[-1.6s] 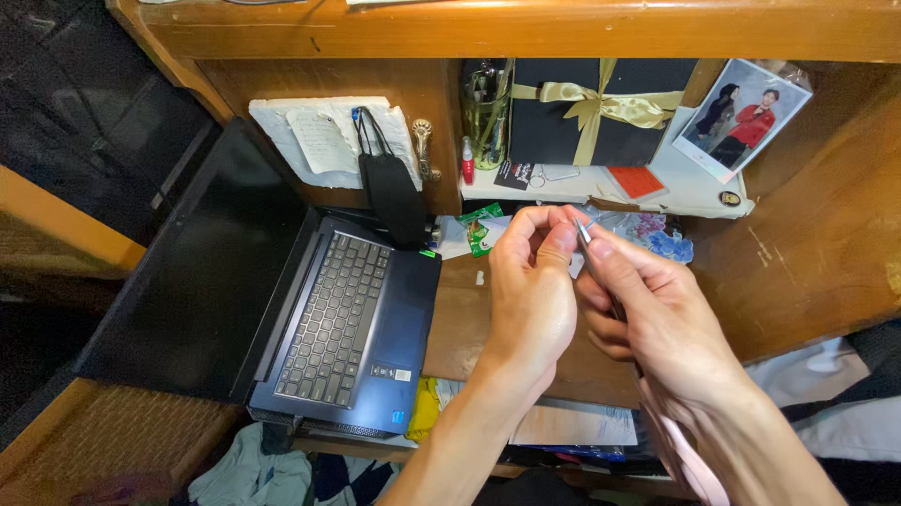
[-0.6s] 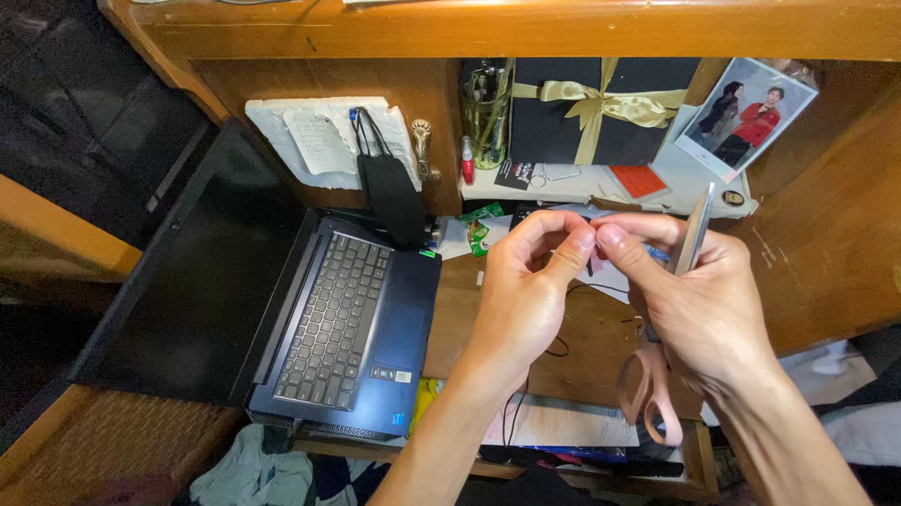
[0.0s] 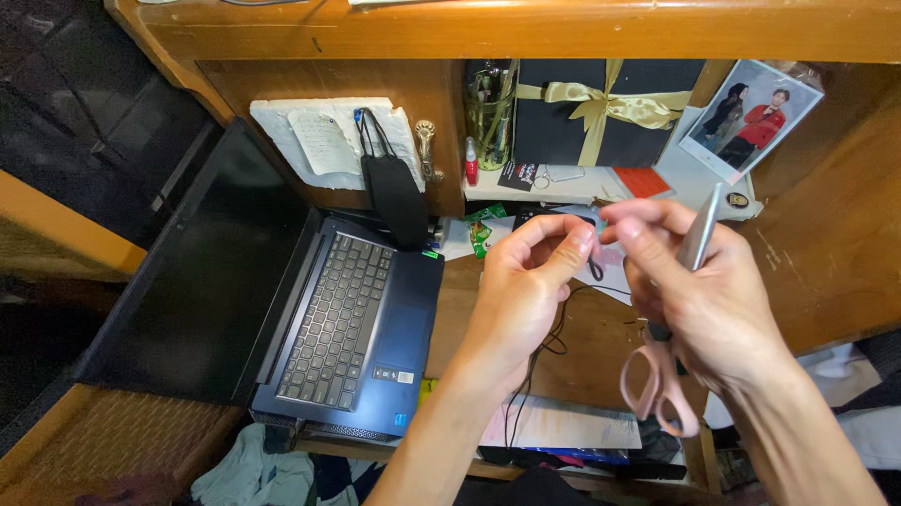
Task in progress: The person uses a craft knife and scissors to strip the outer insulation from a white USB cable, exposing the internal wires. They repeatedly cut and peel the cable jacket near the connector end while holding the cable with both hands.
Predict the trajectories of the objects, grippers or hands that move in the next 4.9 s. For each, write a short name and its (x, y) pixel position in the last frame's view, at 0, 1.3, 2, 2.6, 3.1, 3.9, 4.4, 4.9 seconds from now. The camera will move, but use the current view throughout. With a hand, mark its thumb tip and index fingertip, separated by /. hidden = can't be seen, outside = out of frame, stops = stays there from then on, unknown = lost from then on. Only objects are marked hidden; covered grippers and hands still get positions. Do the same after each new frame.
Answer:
pink-handled scissors: (667, 318) (670, 321) (701, 287) (826, 161) (812, 135) (757, 191) (702, 183) (672, 189)
thin black cable: (595, 267) (591, 278) (595, 235) (702, 100) (728, 113) (704, 104) (668, 96) (642, 105)
left hand: (585, 234)/(594, 238) (586, 242)/(605, 246) (606, 189)/(604, 191) (710, 90)/(688, 93) (741, 104)/(720, 113) (703, 94)/(713, 107) (665, 84)/(679, 93) (611, 63)/(623, 80)
right hand: (628, 227)/(607, 224) (623, 239)/(607, 247) (623, 196)/(616, 197) (726, 109)/(710, 115) (732, 124)/(729, 130) (711, 107)/(698, 115) (676, 84)/(672, 102) (680, 77)/(672, 69)

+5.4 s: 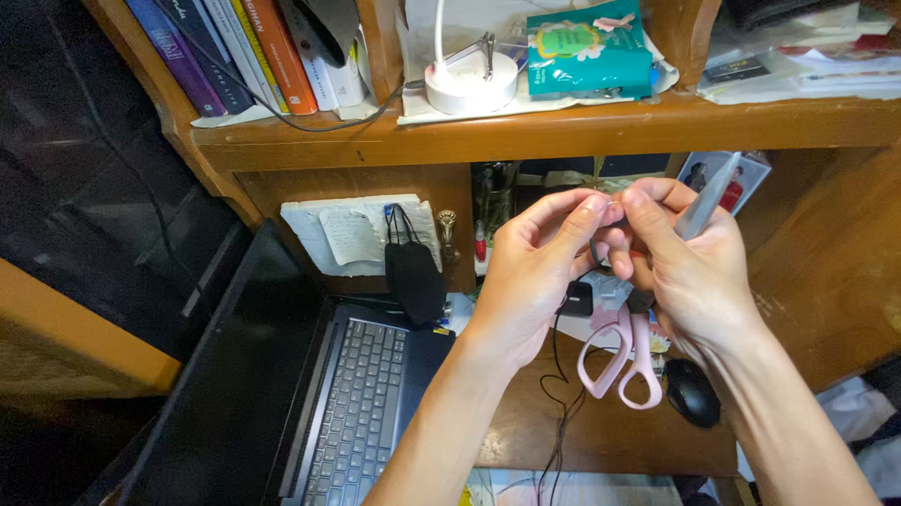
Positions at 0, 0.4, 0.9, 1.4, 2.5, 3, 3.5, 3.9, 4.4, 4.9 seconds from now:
pink-handled scissors: (650, 288) (653, 329) (714, 393) (754, 384) (747, 369) (733, 369) (723, 374) (732, 357) (733, 352) (716, 366)
thin black cable: (608, 239) (600, 288) (633, 344) (657, 349) (647, 367) (652, 360) (650, 350) (648, 346) stops
left hand: (590, 205)/(610, 202) (593, 247)/(610, 243) (630, 302)/(639, 297) (652, 313)/(655, 306) (650, 325)/(649, 315) (648, 322)/(649, 311) (639, 313)/(641, 303) (635, 311)/(637, 302) (634, 304)/(633, 297) (635, 308)/(630, 295)
right hand: (632, 193)/(621, 205) (639, 238)/(624, 257) (672, 322)/(665, 323) (677, 335)/(674, 323) (673, 332)/(665, 322) (674, 314)/(663, 318) (671, 314)/(661, 310) (667, 312)/(662, 302) (669, 310)/(672, 297) (655, 322)/(652, 305)

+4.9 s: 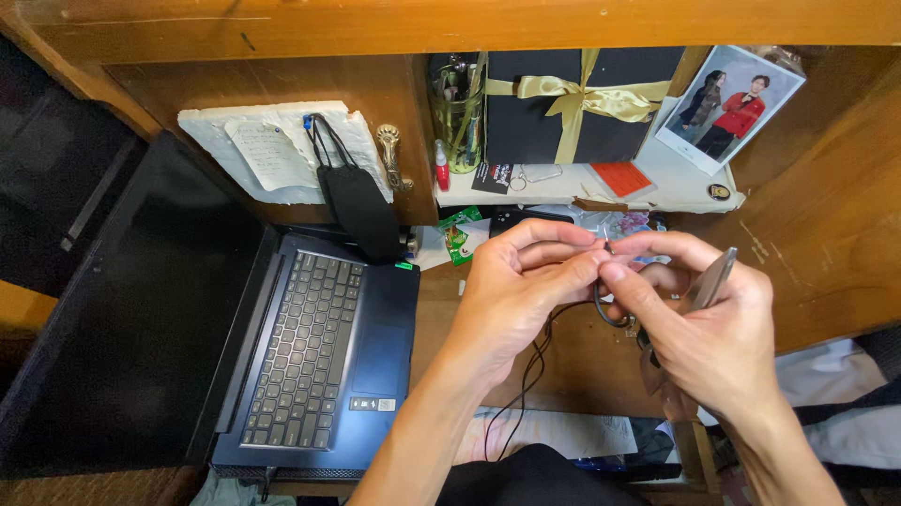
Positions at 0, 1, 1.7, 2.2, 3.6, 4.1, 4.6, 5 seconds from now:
pink-handled scissors: (681, 330) (716, 270) (671, 281) (659, 265) (647, 267) (675, 287) (678, 351) (752, 342)
thin black cable: (598, 302) (570, 328) (546, 323) (534, 311) (531, 320) (521, 324) (555, 345) (569, 371)
left hand: (591, 257)/(589, 239) (604, 282)/(593, 269) (570, 265)/(565, 260) (559, 240)/(544, 234) (558, 246)/(529, 253) (554, 270)/(512, 281) (578, 276)/(532, 291) (608, 312)/(546, 321)
right hand: (615, 273)/(616, 252) (628, 276)/(622, 267) (608, 268)/(602, 259) (588, 258)/(590, 234) (586, 266)/(579, 242) (603, 303)/(584, 265) (607, 267)/(602, 291) (660, 356)/(634, 310)

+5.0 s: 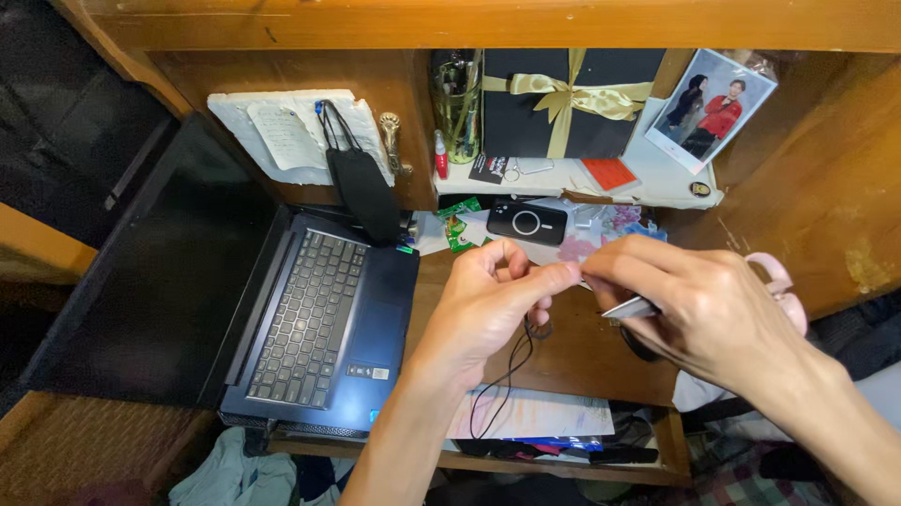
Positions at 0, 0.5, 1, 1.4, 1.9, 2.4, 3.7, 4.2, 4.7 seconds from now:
pink-handled scissors: (690, 301) (681, 355) (687, 305) (648, 349) (626, 276) (626, 336) (652, 335) (667, 250) (655, 254)
thin black cable: (532, 326) (562, 295) (539, 332) (532, 313) (519, 310) (523, 308) (518, 297) (518, 297) (522, 305)
left hand: (568, 274)/(514, 282) (603, 277)/(553, 288) (575, 275)/(527, 284) (559, 265)/(515, 262) (547, 253)/(513, 254) (544, 264)/(512, 262) (544, 255)/(524, 253) (554, 250)/(528, 247) (556, 254)/(545, 229)
right hand: (613, 314)/(591, 272) (630, 274)/(624, 293) (627, 315)/(599, 274) (595, 261)/(602, 286) (574, 277)/(568, 251) (577, 257)/(583, 285) (594, 251)/(593, 267) (583, 265)/(571, 249) (588, 253)/(583, 239)

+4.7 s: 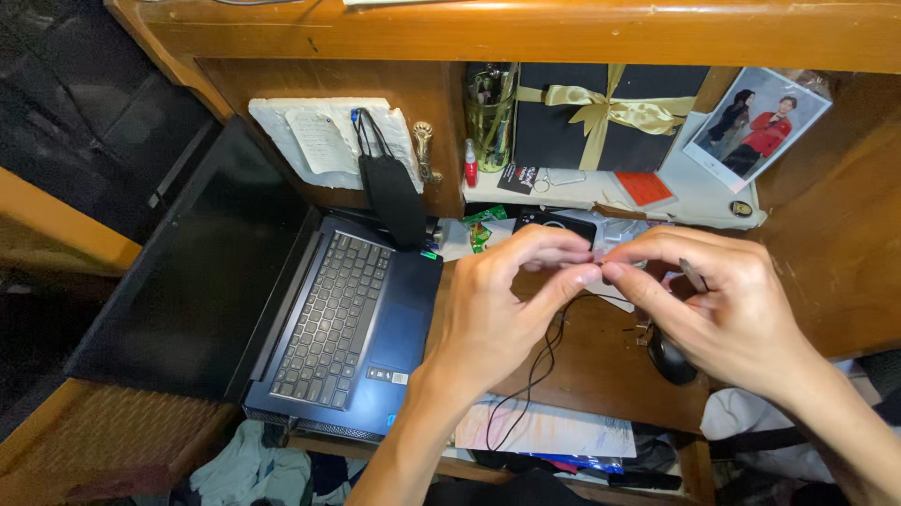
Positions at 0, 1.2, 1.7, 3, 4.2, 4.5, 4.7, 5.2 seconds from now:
pink-handled scissors: (695, 278) (820, 87) (803, 223) hidden outside hidden outside outside
left hand: (591, 275)/(579, 248) (681, 42)/(692, 20) outside unknown
right hand: (623, 273)/(618, 258) (716, 75)/(709, 74) outside/(752, 22) outside outside outside outside outside

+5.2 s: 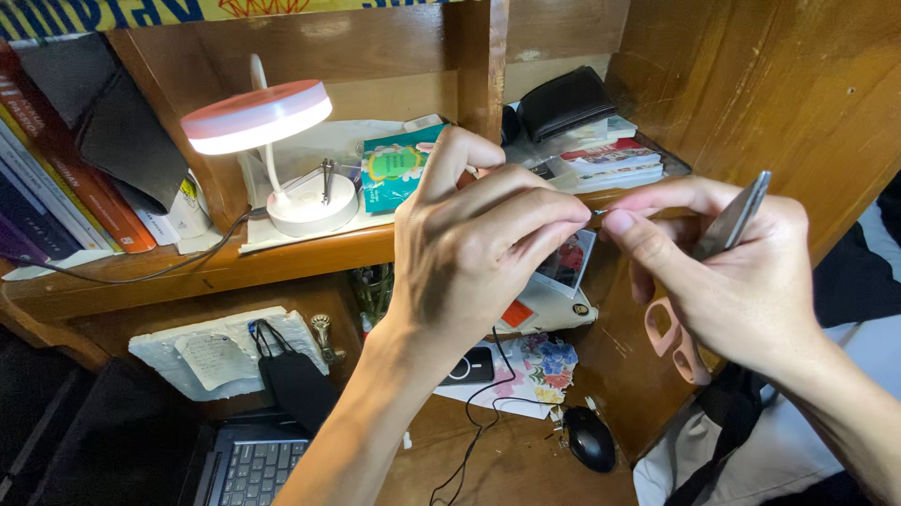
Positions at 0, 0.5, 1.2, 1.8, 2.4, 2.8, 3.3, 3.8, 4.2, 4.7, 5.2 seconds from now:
pink-handled scissors: (701, 260) (664, 292) (614, 463) (606, 449) (589, 442) (585, 439) (612, 468) (587, 495) (588, 494) (596, 495) (596, 486)
thin black cable: (497, 340) (479, 300) (428, 458) (435, 477) (436, 474) (438, 466) (424, 488) stops
short white USB cable: (556, 417) (556, 417) (556, 417) (556, 417) (541, 415) (545, 422) (556, 418) (530, 441) (524, 430) (521, 422) (507, 422)
left hand: (578, 219)/(577, 205) (531, 271)/(525, 262) (425, 468)/(424, 457) (450, 505)/(422, 464) (454, 500)/(434, 466) (454, 486)/(438, 457) (493, 453)/(483, 435) (528, 437)/(530, 430) (518, 429)/(524, 427) (517, 424)/(517, 415) (507, 428)/(502, 414)
right hand: (623, 222)/(618, 218) (595, 264)/(594, 259) (569, 428)/(574, 424) (554, 436)/(553, 417) (547, 427)/(550, 408) (548, 442)/(556, 424) (568, 423)/(565, 422) (540, 447)/(537, 436) (547, 432)/(546, 425) (559, 434)/(554, 427) (556, 428)/(552, 419)

